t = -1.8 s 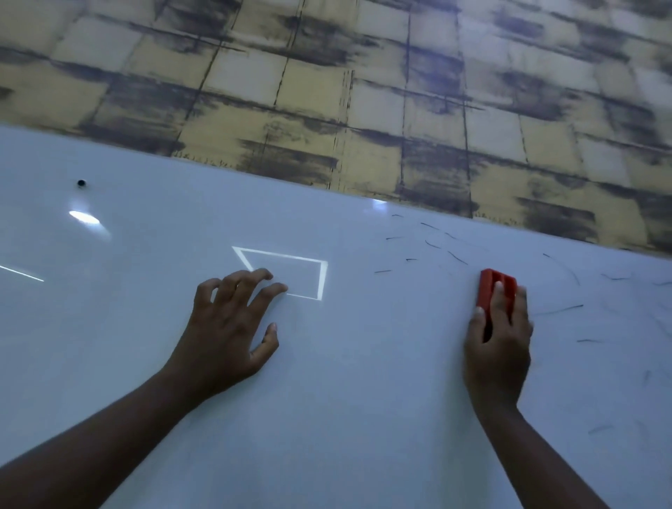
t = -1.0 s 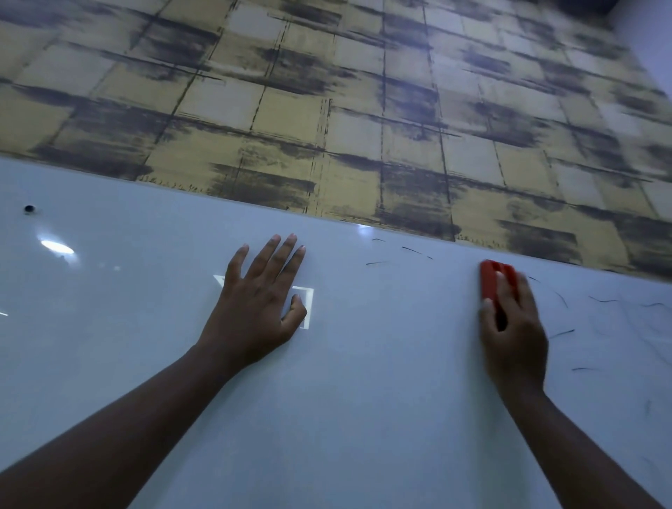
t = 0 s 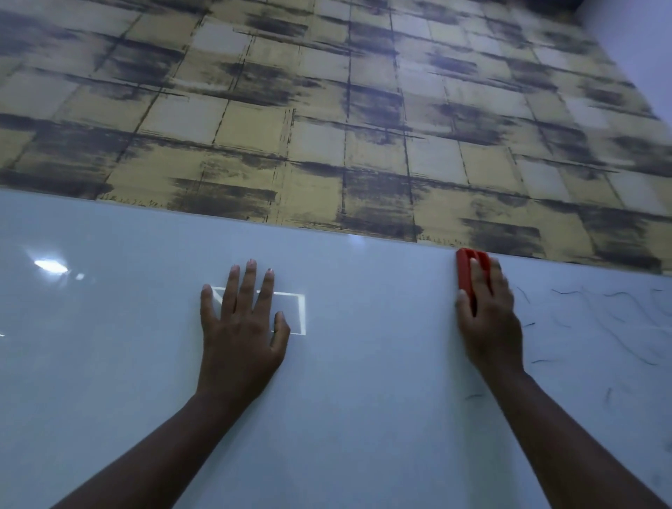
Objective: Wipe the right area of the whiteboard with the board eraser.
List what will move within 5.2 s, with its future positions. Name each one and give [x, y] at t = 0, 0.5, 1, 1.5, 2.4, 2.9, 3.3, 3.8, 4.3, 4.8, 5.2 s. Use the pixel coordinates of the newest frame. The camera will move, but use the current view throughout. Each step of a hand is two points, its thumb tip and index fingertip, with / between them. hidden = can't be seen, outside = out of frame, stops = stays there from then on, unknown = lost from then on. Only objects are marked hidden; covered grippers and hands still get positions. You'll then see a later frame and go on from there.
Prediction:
red board eraser: [471, 277] [396, 339] [507, 319] [414, 402] outside [595, 504] outside outside outside outside outside
left hand: [278, 316]/[266, 277] [356, 351]/[350, 306] [351, 377]/[357, 328] [333, 410]/[340, 356] [322, 490]/[324, 421] outside/[322, 470] outside outside outside outside outside
right hand: [463, 297]/[479, 260] [404, 376]/[394, 331] [492, 345]/[505, 302] [428, 445]/[415, 390] outside outside/[631, 476] outside outside outside outside outside

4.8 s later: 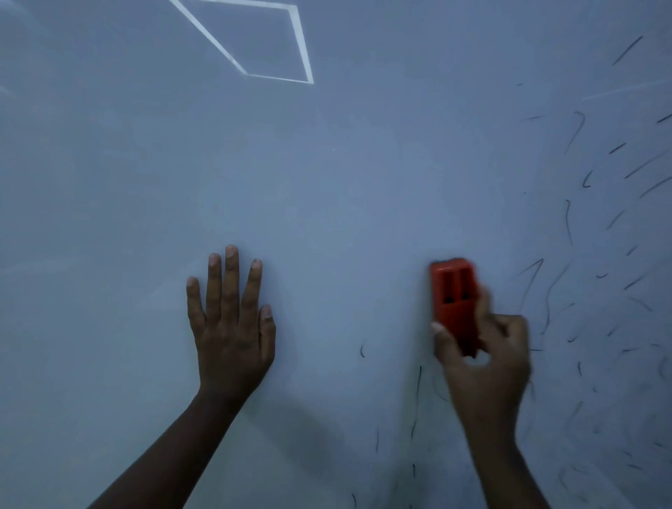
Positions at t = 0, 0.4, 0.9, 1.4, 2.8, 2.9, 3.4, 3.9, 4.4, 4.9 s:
red board eraser: [456, 305] [466, 334] [403, 359] [428, 378] [361, 469] [428, 469] outside outside [394, 465] [388, 501]
left hand: [258, 303]/[244, 260] [261, 310]/[247, 268] [262, 313]/[248, 271] [264, 320]/[247, 279] [274, 372]/[256, 336] [274, 375]/[258, 337] [279, 386]/[262, 350] [285, 401]/[269, 367] [290, 418]/[277, 383] [292, 422]/[281, 387]
right hand: [444, 328]/[495, 291] [432, 349]/[478, 329] [395, 383]/[427, 345] [399, 404]/[427, 378] [368, 487]/[402, 455] [410, 478]/[458, 467] [408, 502]/outside outside [387, 463]/[392, 469] [378, 496]/[389, 502]

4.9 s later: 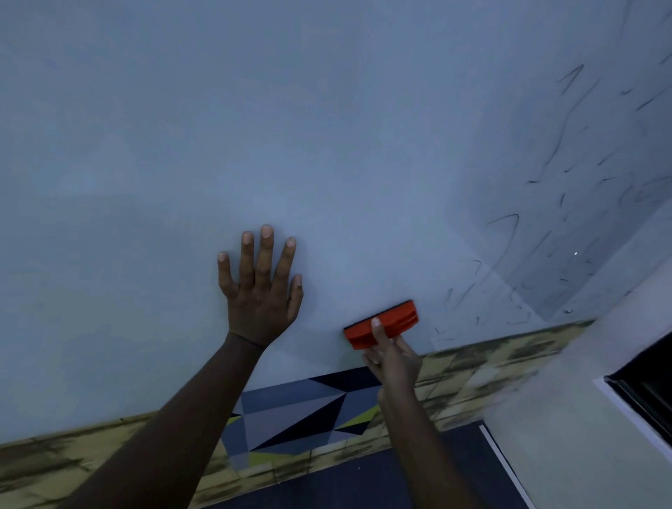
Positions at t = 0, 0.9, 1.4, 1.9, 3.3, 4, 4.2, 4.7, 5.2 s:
red board eraser: [381, 324] [423, 337] [432, 312] [430, 349] [441, 324] [501, 278] [522, 276] [472, 270] [648, 145]
left hand: [292, 271]/[278, 236] [364, 228]/[368, 185] [370, 246]/[390, 213] [405, 246]/[435, 213] [403, 251]/[432, 217] [403, 250]/[430, 218] [403, 249]/[430, 215] [453, 177]/[463, 130] [447, 191]/[458, 145]
right hand: [374, 322]/[380, 326] [428, 323]/[415, 341] [430, 307]/[423, 316] [431, 340]/[419, 353] [439, 321]/[450, 322] [490, 284]/[527, 274] [514, 283]/[547, 270] [468, 289]/[490, 249] [637, 156]/outside

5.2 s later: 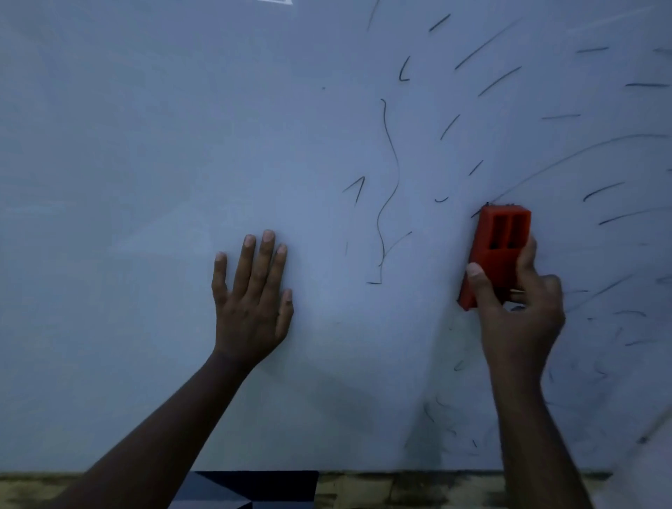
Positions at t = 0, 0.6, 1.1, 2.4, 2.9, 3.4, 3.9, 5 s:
red board eraser: [496, 255] [345, 305] [403, 225] [329, 155] outside outside outside outside
left hand: [281, 286]/[270, 243] [286, 288]/[273, 246] [284, 289]/[276, 245] [268, 151]/[236, 71] [226, 52]/outside outside outside outside
right hand: [477, 266]/[539, 237] [349, 325]/[359, 277] [387, 258]/[418, 206] [333, 188]/[342, 112] [449, 9]/outside [358, 27]/outside outside outside

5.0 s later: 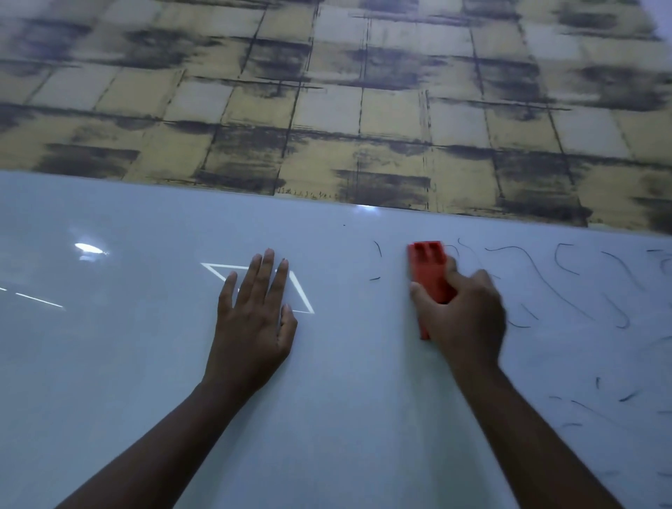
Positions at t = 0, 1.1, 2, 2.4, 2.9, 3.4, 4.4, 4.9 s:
red board eraser: [430, 283] [378, 252] [514, 265] [496, 294] [610, 325] [544, 409] outside outside
left hand: [281, 307]/[278, 262] [281, 307]/[277, 264] [337, 309]/[333, 276] [421, 314]/[404, 276] [425, 333]/[410, 288] [429, 372]/[413, 321] outside/[440, 495] outside
right hand: [416, 284]/[449, 261] [354, 252]/[386, 227] [497, 257]/[531, 251] [485, 297]/[510, 255] [586, 324]/[623, 301] [542, 435]/[548, 367] outside outside

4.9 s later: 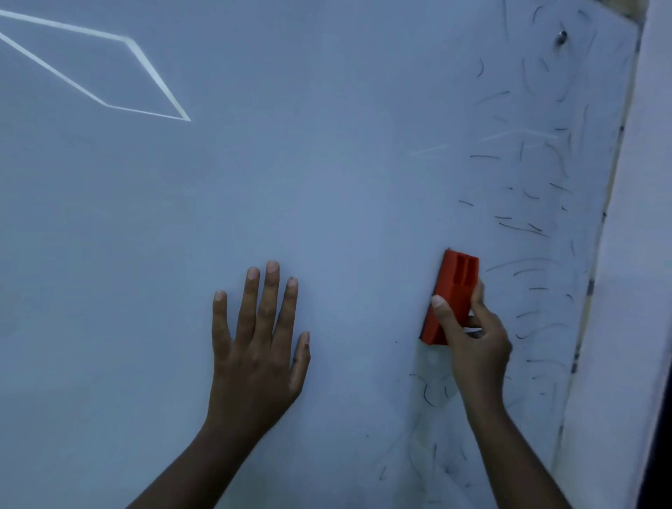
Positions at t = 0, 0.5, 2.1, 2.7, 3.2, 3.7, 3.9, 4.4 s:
red board eraser: [452, 296] [391, 374] [386, 501] outside outside outside outside outside
left hand: [296, 327]/[279, 277] [296, 338]/[280, 289] [291, 399]/[279, 356] [285, 451]/[278, 410] [287, 458]/[281, 418] [296, 502]/[296, 459] outside/[300, 477] outside/[299, 483]
right hand: [435, 300]/[472, 277] [380, 396]/[411, 351] outside/[416, 500] outside outside outside outside outside

